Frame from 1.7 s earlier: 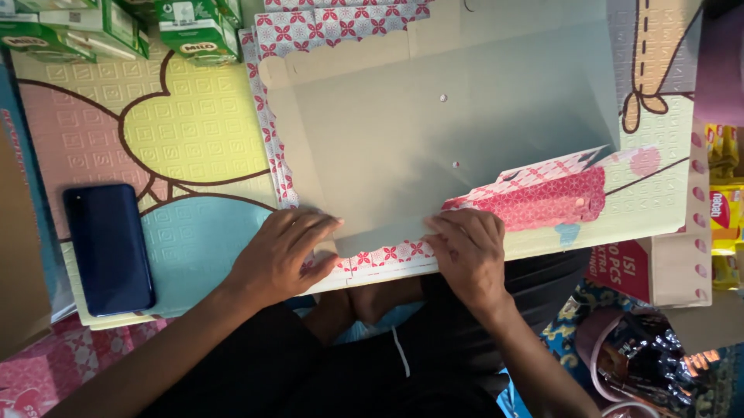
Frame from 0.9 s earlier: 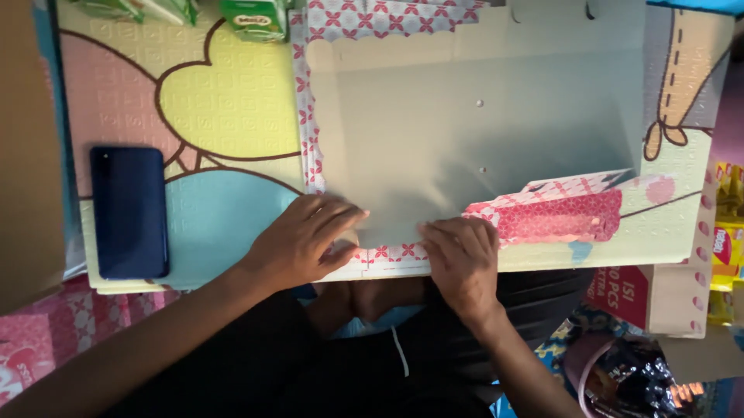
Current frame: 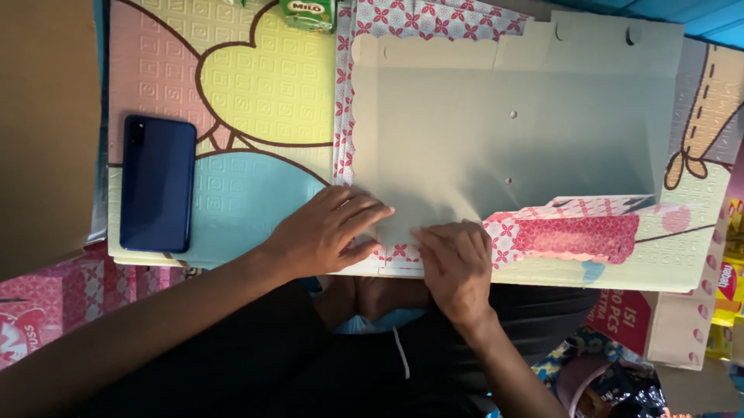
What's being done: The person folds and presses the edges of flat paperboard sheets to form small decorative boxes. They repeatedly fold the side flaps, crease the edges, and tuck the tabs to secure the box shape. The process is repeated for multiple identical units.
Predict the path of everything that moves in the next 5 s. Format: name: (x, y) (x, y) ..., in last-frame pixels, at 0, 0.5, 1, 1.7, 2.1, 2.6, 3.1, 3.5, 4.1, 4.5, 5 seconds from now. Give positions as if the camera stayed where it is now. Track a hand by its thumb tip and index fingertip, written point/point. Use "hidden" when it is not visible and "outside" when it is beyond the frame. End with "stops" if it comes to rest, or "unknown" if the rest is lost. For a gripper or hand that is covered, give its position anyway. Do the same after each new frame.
pink patterned paperboard box blank with plain brown inside: (510, 144) (521, 149) (520, 159) (516, 159) (516, 159) (516, 156) (521, 159) (517, 157) (515, 156) (515, 153) (522, 155)
left hand: (380, 243)/(388, 209) (390, 264)/(395, 238) (458, 242)/(478, 182) (494, 235)/(508, 154) (489, 232)/(503, 155) (482, 232)/(504, 156) (464, 232)/(495, 158) (446, 236)/(483, 149) (426, 238)/(473, 152) (421, 236)/(455, 145) (402, 240)/(451, 154)
right hand: (418, 240)/(415, 231) (433, 247)/(426, 249) (426, 307)/(463, 274) (414, 297)/(463, 262) (407, 303)/(447, 264) (399, 302)/(448, 263) (396, 301)/(443, 258) (393, 307)/(439, 266) (391, 296)/(434, 252) stops

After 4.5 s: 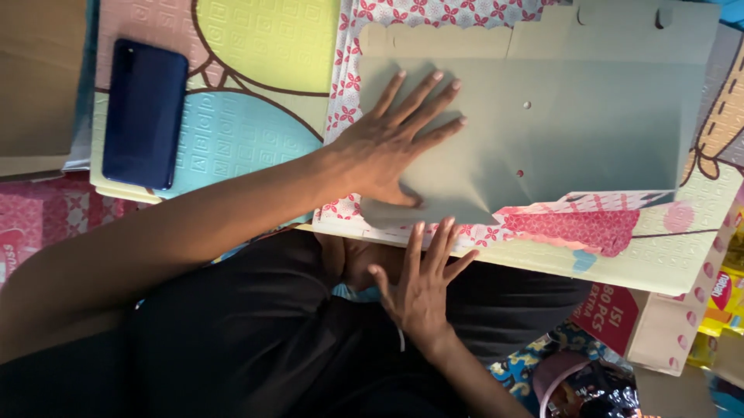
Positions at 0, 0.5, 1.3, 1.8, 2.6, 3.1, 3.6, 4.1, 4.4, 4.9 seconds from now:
pink patterned paperboard box blank with plain brown inside: (523, 135) (530, 137) (528, 137) (531, 142) (536, 138) (538, 140) (540, 140) (543, 142) (545, 143) (550, 146)
left hand: (412, 211)/(462, 118) (393, 212)/(456, 127) (373, 208)/(452, 124) (382, 206)/(456, 129) (384, 206)/(457, 127) (387, 208)/(458, 128) (392, 210)/(462, 128) (392, 209)/(464, 129) (393, 203)/(460, 135) (399, 209)/(460, 138)
right hand: (370, 267)/(420, 225) (370, 267)/(423, 228) (374, 269)/(406, 227) (372, 267)/(410, 224) (371, 277)/(406, 238) (372, 272)/(407, 234) (377, 274)/(407, 236) (384, 280)/(408, 236) (391, 246)/(415, 202) (458, 249)/(475, 224)

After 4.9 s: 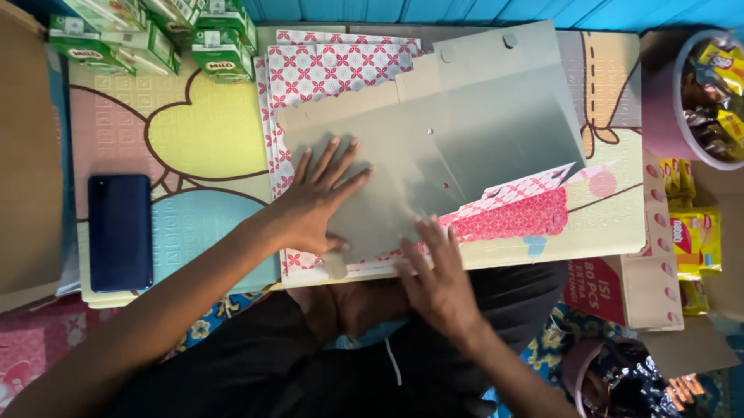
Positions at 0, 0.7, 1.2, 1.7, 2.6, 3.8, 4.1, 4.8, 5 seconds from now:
pink patterned paperboard box blank with plain brown inside: (437, 156) (429, 163) (420, 185) (447, 194) (496, 210) (440, 181) stops
left hand: (341, 248)/(368, 172) (350, 272)/(369, 247) (336, 298)/(345, 263) (337, 298)/(349, 275) (414, 291)/(432, 276) (503, 253)/(519, 243) (508, 224)/(517, 210) (505, 243)/(520, 208) (510, 250)/(523, 209)
right hand: (399, 265)/(400, 239) (413, 242)/(411, 242) (425, 269)/(418, 259) (477, 278)/(467, 270) (501, 309)/(523, 270) (547, 207)/(536, 165) (556, 208)/(554, 184) (556, 216)/(553, 206) (545, 224)/(543, 213)

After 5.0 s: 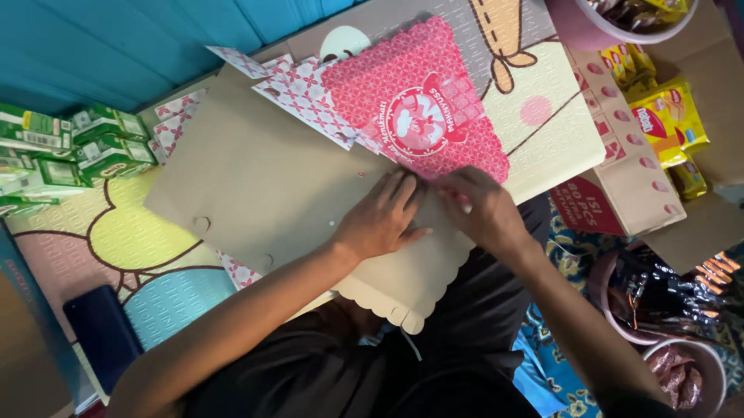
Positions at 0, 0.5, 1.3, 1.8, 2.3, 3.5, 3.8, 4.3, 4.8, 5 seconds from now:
pink patterned paperboard box blank with plain brown inside: (329, 187) (322, 187) (317, 187) (312, 189) (315, 185) (310, 182) stops
left hand: (427, 228)/(424, 184) (427, 233)/(420, 186) (428, 238)/(420, 194) (429, 234)/(422, 201) (427, 233)/(425, 199) (438, 231)/(430, 197) (436, 234)/(431, 194) (434, 238)/(432, 196) (430, 245)/(432, 195) (426, 240)/(429, 192)
right hand: (444, 195)/(437, 184) (450, 180)/(448, 173) (449, 198)/(445, 188) (453, 201)/(448, 192) (457, 192)/(451, 183) (452, 191)/(447, 183) (459, 179)/(451, 173) (453, 191)/(445, 183) (459, 181)/(455, 173) (450, 190)/(447, 181)

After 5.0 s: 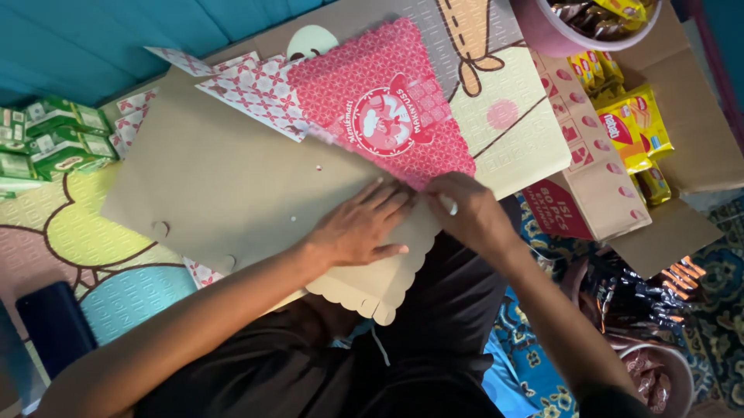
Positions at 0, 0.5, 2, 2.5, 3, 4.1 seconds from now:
left hand: (406, 248)/(411, 200) (382, 222)/(382, 178) (366, 209)/(370, 177) stops
right hand: (431, 199)/(429, 190) (411, 179)/(412, 170) (369, 157)/(368, 156) (373, 157)/(379, 163) (387, 167)/(390, 168) (407, 181)/(413, 185)

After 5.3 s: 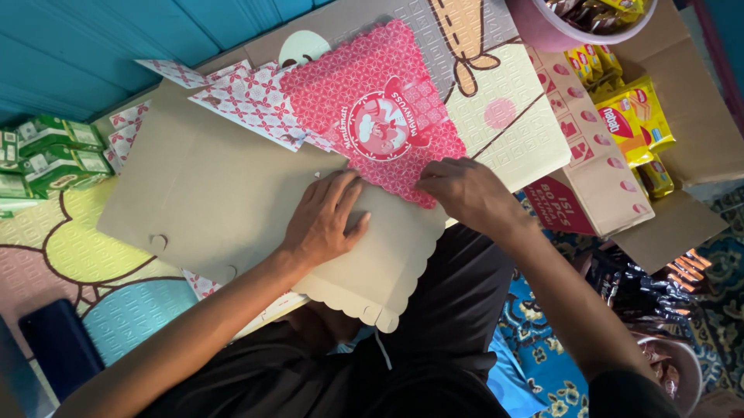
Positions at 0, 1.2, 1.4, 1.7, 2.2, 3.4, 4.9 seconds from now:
pink patterned paperboard box blank with plain brown inside: (286, 194) (292, 194) (292, 194) (292, 194) (287, 194) (280, 188) (261, 187)
left hand: (365, 213)/(365, 181) (371, 213)/(371, 177) (371, 212)/(371, 178) (371, 213)/(367, 181) (369, 214)/(370, 177) (373, 217)/(379, 188) (388, 223)/(388, 201)
right hand: (423, 189)/(424, 193) (440, 196)/(439, 196) (445, 201)/(444, 200) (456, 205)/(455, 201) (417, 177)/(412, 168) (419, 184)/(418, 173) (412, 182)/(406, 173)

